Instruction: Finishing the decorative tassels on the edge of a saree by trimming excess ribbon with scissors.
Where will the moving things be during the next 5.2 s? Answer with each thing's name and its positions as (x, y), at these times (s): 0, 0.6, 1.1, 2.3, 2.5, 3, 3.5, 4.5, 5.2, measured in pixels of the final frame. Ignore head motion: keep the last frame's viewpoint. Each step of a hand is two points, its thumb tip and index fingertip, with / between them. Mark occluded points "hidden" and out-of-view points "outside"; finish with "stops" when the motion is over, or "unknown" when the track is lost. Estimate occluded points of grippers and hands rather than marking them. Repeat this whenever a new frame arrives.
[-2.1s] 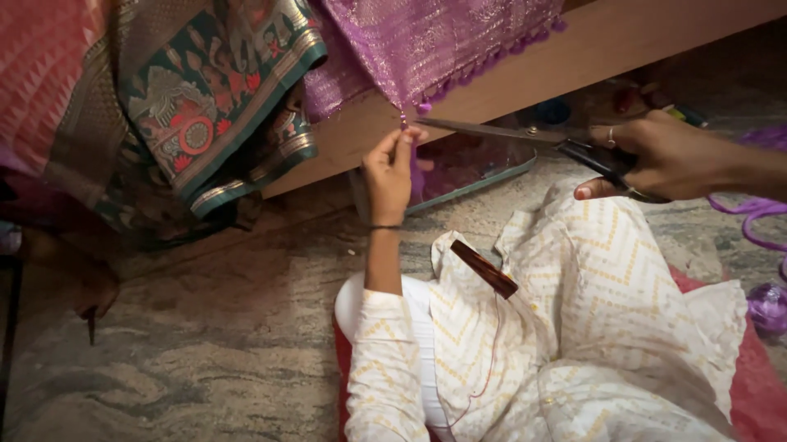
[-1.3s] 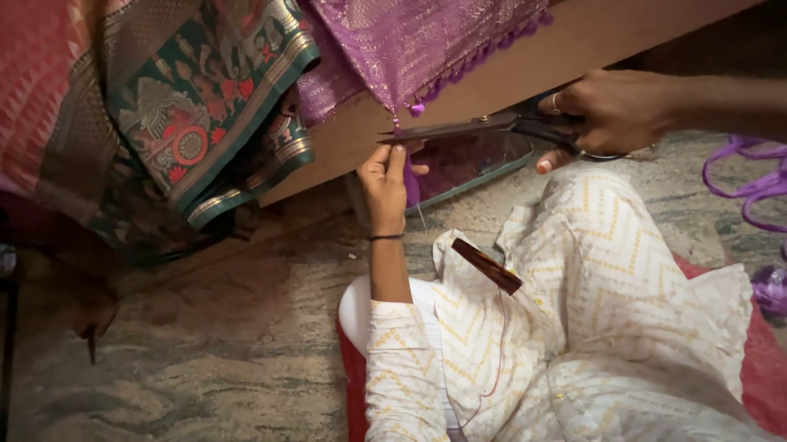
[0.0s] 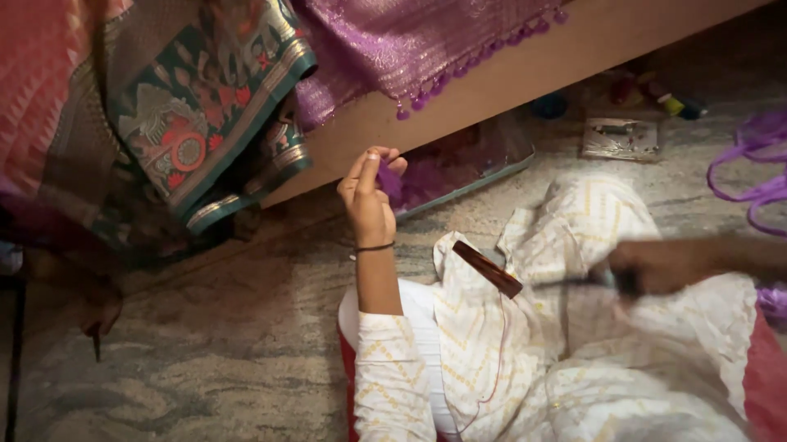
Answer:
black-handled scissors: (596, 280) (599, 364) (599, 364) (599, 364) (599, 364) (599, 364) (599, 364) (599, 364) (635, 356)
purple silk thread bundle: (389, 180) (453, 196) (486, 182) (559, 225) (584, 219) stops
purple saree with tassels: (412, 43) (412, 43) (412, 43) (433, 46) (432, 47) (445, 44) (459, 20) (462, 19) (441, 52)
left hand: (371, 155)/(383, 151) (423, 166)/(433, 161) (456, 163)/(465, 159) (400, 150)/(402, 128) (410, 131)/(412, 121) (427, 127)/(428, 121) (392, 85)/(427, 70) (438, 99)/(441, 96) (435, 99)/(432, 97)
right hand: (618, 306)/(620, 291) (485, 229)/(486, 228) (495, 213)/(495, 203) (528, 212)/(527, 194) (549, 135)/(552, 128) (582, 1)/outside outside outside (684, 373)/(657, 352)

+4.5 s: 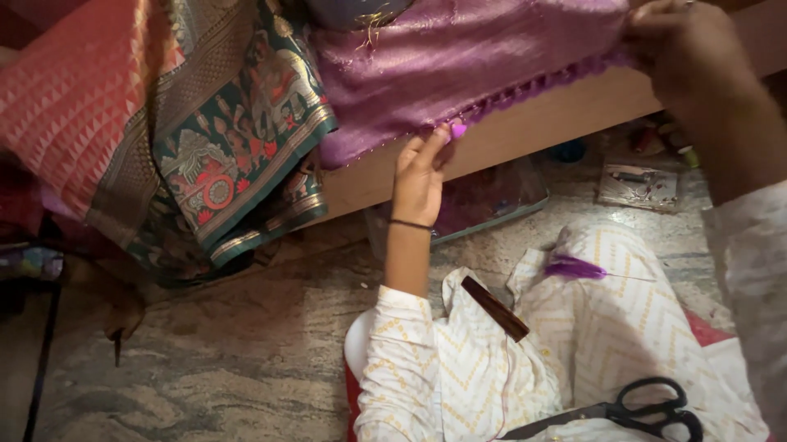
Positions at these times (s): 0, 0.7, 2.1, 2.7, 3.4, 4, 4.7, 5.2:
black-handled scissors: (599, 411) (639, 405) (549, 152) (546, 149) (554, 151) (563, 154) (548, 146) (565, 152)
purple saree with tassels: (461, 64) (438, 93) (425, 92) stops
left hand: (439, 135)/(442, 132) (436, 135)/(434, 132) (417, 146)/(414, 140) (421, 146)/(422, 143) stops
right hand: (642, 23)/(647, 12) (694, 429)/(665, 403) (594, 180)/(595, 148) (592, 184)/(586, 162) (601, 183)/(605, 164) (602, 187)/(610, 168) (593, 175)/(604, 145) (605, 186)/(611, 168)

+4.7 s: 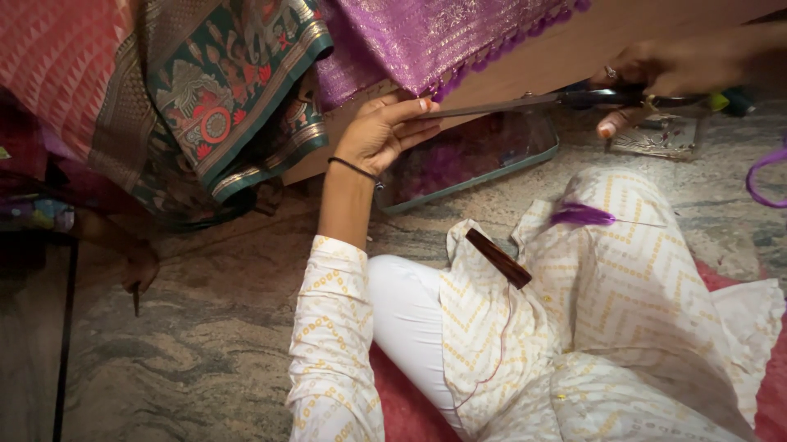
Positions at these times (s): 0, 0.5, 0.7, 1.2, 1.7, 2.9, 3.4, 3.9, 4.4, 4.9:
black-handled scissors: (563, 98) (582, 105) (574, 105) (562, 102) (574, 109) (566, 98) (621, 152) (612, 328) (575, 330) (575, 330)
left hand: (423, 104)/(425, 102) (421, 103)/(427, 102) (422, 102)/(427, 102) (420, 102)/(426, 102) (420, 99)/(425, 100) (422, 101)/(427, 102) (404, 84)/(419, 95) (413, 108)/(426, 107) (418, 119)/(432, 114) (413, 151)/(409, 147)
right hand: (610, 132)/(624, 99) (623, 143)/(630, 124) (614, 140)/(631, 121) (608, 138)/(629, 113) (619, 149)/(626, 125) (612, 137)/(616, 97) (636, 195)/(659, 172) (683, 346)/(663, 344) (442, 107)/(438, 107) (425, 111)/(418, 124)

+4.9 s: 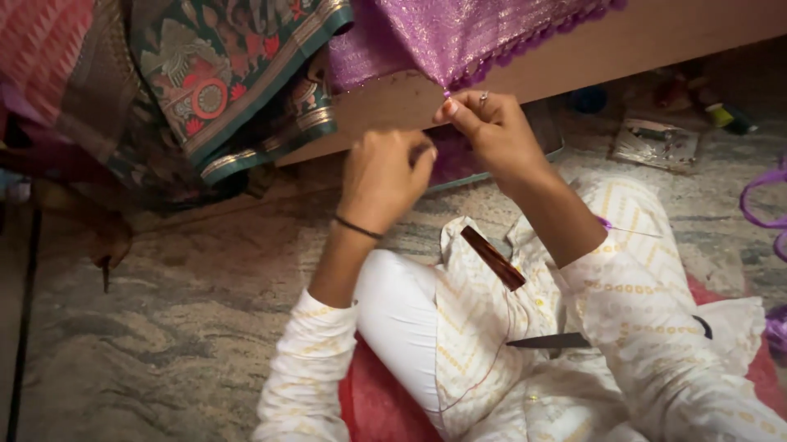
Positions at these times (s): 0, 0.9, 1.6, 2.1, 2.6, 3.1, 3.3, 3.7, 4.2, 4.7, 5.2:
black-handled scissors: (588, 340) (588, 340) (612, 342) (605, 345) (600, 236) (544, 152) (540, 146) (540, 142) (561, 143) (555, 141) (582, 139)
purple saree with tassels: (461, 34) outside (481, 4) outside (450, 2) (448, 7) (448, 8) (449, 9) outside (457, 5) (459, 6)
left hand: (434, 146)/(429, 141) (468, 111)/(445, 95) (466, 90)/(464, 89) (435, 66)/(450, 60) (420, 76)/(430, 74) (421, 86)/(431, 78) (420, 84)/(433, 75) (422, 83)/(434, 78) (428, 81)/(439, 78) (429, 86)/(442, 78) (431, 166)/(435, 145)
right hand: (448, 105)/(439, 117) (473, 100)/(470, 106) (646, 335)/(647, 328) (660, 369)/(642, 349) (601, 277)/(618, 263) (538, 227)/(567, 199) (535, 220)/(556, 194) (539, 210)/(573, 196) (552, 214)/(572, 186) (557, 208)/(591, 192) (577, 214)/(590, 199)

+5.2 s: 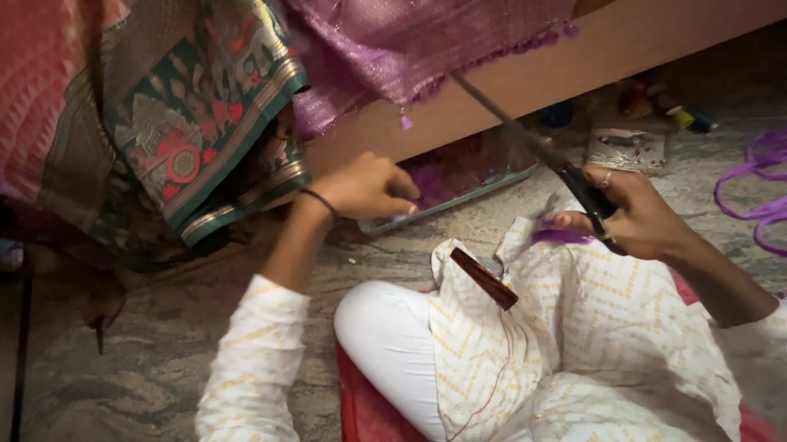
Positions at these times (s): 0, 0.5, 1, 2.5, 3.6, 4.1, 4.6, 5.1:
black-handled scissors: (551, 156) (552, 236) (574, 353) (570, 364) (570, 364) (582, 366) (578, 326) (527, 163)
purple saree with tassels: (421, 47) (417, 71) (426, 69) (418, 48) (434, 32) (426, 34) (422, 37) (416, 41)
left hand: (415, 194)/(416, 174) (400, 123)/(404, 118) (411, 136)/(398, 119) (415, 124)/(420, 111) (427, 137)/(422, 138) (419, 106)/(429, 94) (394, 103)/(405, 97) (389, 112)/(400, 103)
right hand: (560, 225)/(571, 208) (570, 277)/(593, 267) (628, 382)/(617, 350) (427, 139)/(433, 146) (529, 268)/(529, 263) (610, 373)/(618, 370) (632, 344)/(605, 324) (546, 236)/(564, 203)

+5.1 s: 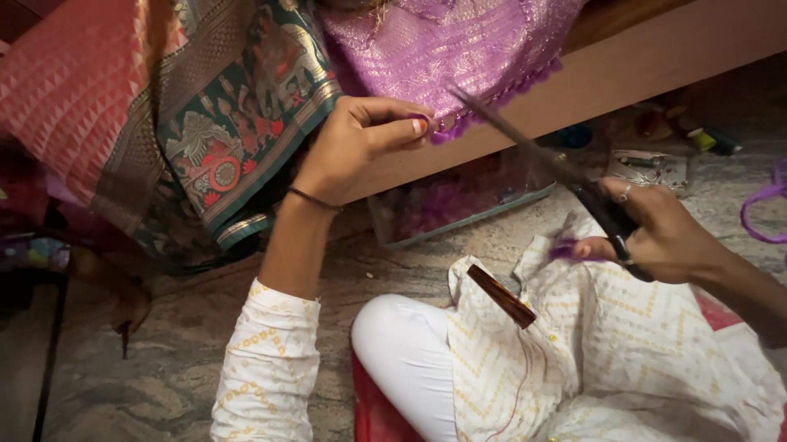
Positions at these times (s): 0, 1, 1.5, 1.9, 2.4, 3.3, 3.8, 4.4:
black-handled scissors: (567, 176) (545, 177) (556, 176) (551, 181) (554, 179) (548, 189) (559, 185) (547, 187)
purple saree with tassels: (448, 59) (449, 63) (449, 64) (451, 66) (451, 65) (449, 68) (446, 70) (450, 75)
left hand: (419, 126)/(429, 117) (418, 130)/(427, 124) (420, 130)/(429, 123) (421, 137)/(431, 127) (422, 141)/(430, 132) (423, 145)/(431, 137) (416, 146)/(427, 138) (417, 146)/(427, 142)
right hand: (571, 253)/(590, 219) (553, 251)/(573, 228) (561, 253)/(568, 228) (560, 259)/(578, 232) (558, 251)/(582, 230) (559, 262)/(582, 236) (559, 251)/(569, 230) (554, 257)/(580, 233)

